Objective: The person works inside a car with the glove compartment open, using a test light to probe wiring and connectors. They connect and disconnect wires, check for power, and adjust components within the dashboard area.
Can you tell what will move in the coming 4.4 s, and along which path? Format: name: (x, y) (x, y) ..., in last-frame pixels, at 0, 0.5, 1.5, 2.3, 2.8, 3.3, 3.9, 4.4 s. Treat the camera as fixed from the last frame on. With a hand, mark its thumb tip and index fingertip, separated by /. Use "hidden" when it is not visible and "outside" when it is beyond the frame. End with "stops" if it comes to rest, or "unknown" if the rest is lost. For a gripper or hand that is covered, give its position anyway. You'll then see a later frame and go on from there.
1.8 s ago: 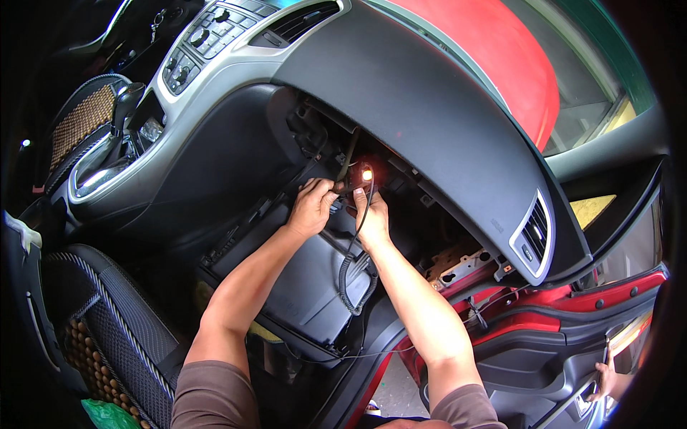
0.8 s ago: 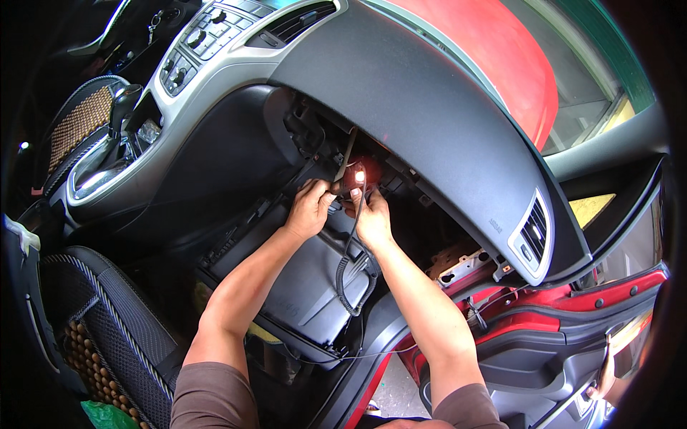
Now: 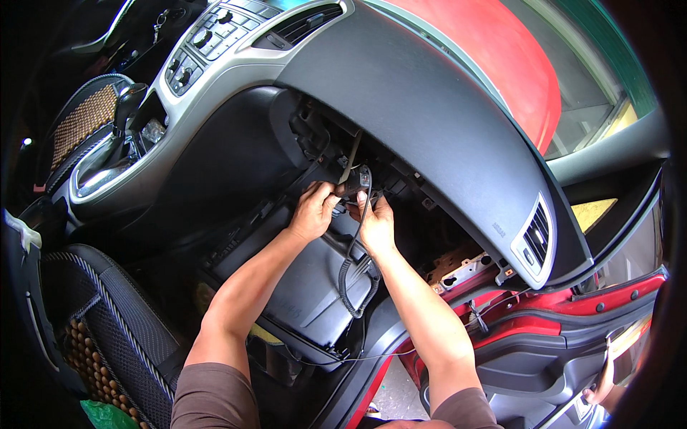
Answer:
black test lead clip: (357, 205) (357, 206) (359, 202) (361, 203) (364, 202) (367, 201) (371, 204) (372, 206)

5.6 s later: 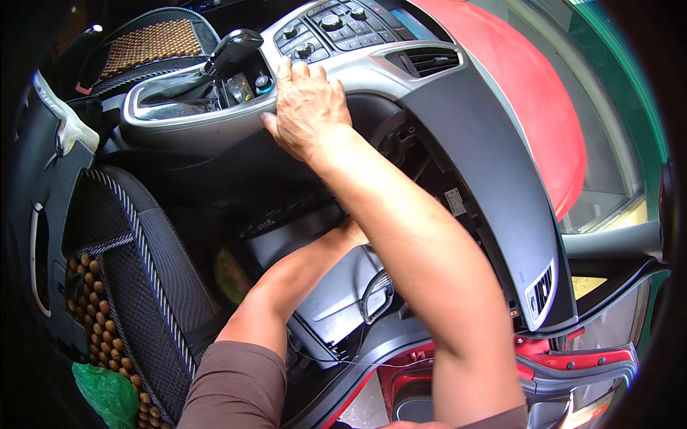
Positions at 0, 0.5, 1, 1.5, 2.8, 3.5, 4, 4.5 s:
left hand: (396, 208)/(395, 204) (385, 210)/(386, 206) stops
right hand: (263, 117)/(287, 60) (234, 100)/(275, 84) (236, 97)/(273, 53) (239, 95)/(272, 53) stops

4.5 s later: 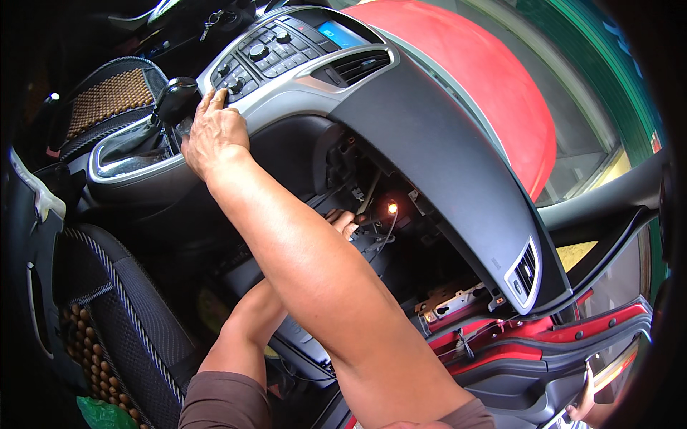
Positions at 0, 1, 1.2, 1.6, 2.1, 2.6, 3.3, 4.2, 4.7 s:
black test light with coiled cord: (377, 213) (379, 212) (379, 214) (378, 213) (379, 213) (377, 214) (379, 213) (368, 209) (340, 197)
black wiring connector: hidden hidden hidden hidden hidden (358, 235) hidden (354, 233) (340, 237)
right hand: (191, 134)/(212, 90) (192, 135)/(214, 90) (191, 134)/(212, 90) (190, 137)/(208, 91) (193, 134)/(211, 89) (192, 137)/(209, 96) (190, 143)/(207, 100) (193, 142)/(205, 105) (221, 299)/(234, 242)

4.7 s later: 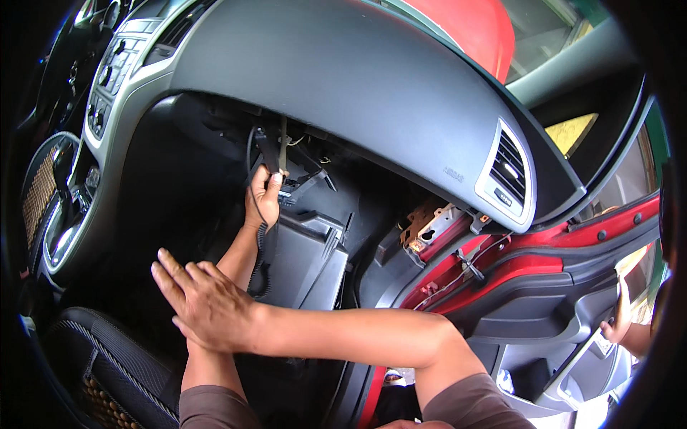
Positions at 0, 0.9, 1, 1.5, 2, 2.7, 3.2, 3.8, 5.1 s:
black test light with coiled cord: (267, 152) (282, 160) (283, 160) (288, 165) (292, 164) (291, 160) (292, 158) stops
black test lead clip: (310, 182) (317, 181) (319, 184) (320, 177) (319, 171) (322, 168) (318, 167) (318, 169) (316, 175)
right hand: (178, 317)/(157, 262) (304, 188)/(321, 174) (306, 186)/(317, 172) (316, 176)/(314, 173) (317, 166)/(316, 164) (317, 167)/(316, 164) (313, 165)/(310, 166) (310, 166)/(307, 176) (305, 171)/(303, 172)

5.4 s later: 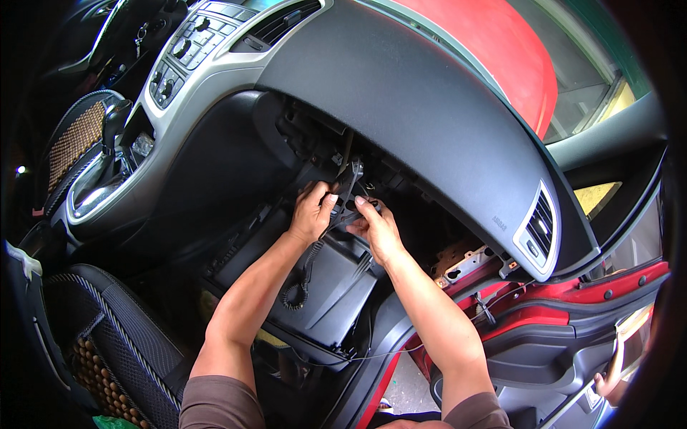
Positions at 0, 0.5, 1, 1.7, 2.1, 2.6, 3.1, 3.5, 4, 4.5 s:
black test light with coiled cord: (349, 180) (358, 176) (358, 175) (358, 173) (349, 171) (326, 179) (324, 187) (324, 194) (293, 194) (317, 207)
black test lead clip: (365, 207) (369, 212) (363, 228) (355, 251) (352, 244) (373, 231) (367, 224) (385, 206) (379, 200) (371, 195)
left hand: (334, 193)/(333, 191) (338, 196)/(338, 189) (350, 190)/(350, 184) (339, 191)/(337, 187) (335, 190)/(335, 187) (334, 194)/(338, 191) (335, 195)/(337, 192) (334, 196)/(337, 195) (323, 199)/(329, 198) (333, 199)/(337, 198)
right hand: (358, 199)/(356, 201) (323, 264)/(329, 248) (160, 157)/(158, 94) (356, 266)/(358, 239) (349, 253)/(352, 248) (362, 235)/(369, 223) (353, 237)/(360, 218) (367, 213)/(377, 195) (374, 201)/(382, 183) (367, 194)/(372, 173)

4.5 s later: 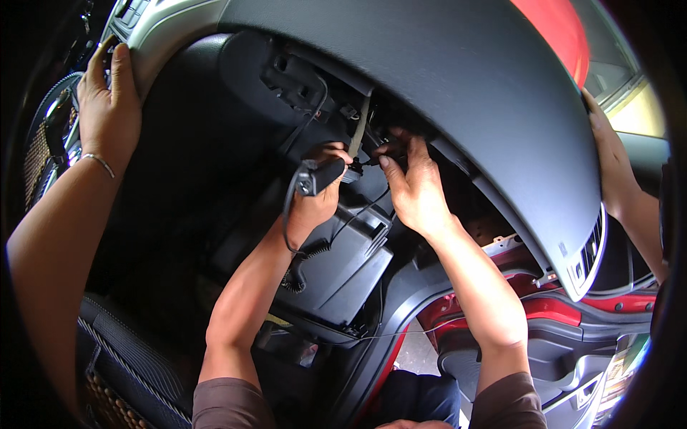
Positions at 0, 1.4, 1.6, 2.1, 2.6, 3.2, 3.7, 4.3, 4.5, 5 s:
black test light with coiled cord: (323, 175) (316, 149) (313, 145) (300, 142) (318, 131) (327, 130) (331, 128) (348, 127) (348, 129) (339, 130)
black test lead clip: (389, 157) (379, 176) (378, 175) (378, 174) (380, 172) (378, 170) (384, 163) (392, 169) stops
left hand: (343, 164)/(348, 163) (344, 159)/(348, 158) (342, 159)/(347, 158) (340, 158)/(344, 155) (342, 158)/(345, 156) (342, 159)/(345, 156) (345, 158)/(349, 154) (356, 158)/(359, 150) stops
right hand: (387, 161)/(393, 133) (380, 184)/(393, 164) (378, 184)/(392, 164) (377, 181)/(390, 161) (378, 178)/(392, 159) (377, 178)/(389, 158) (379, 177)/(406, 148) (375, 175)/(376, 167) stops

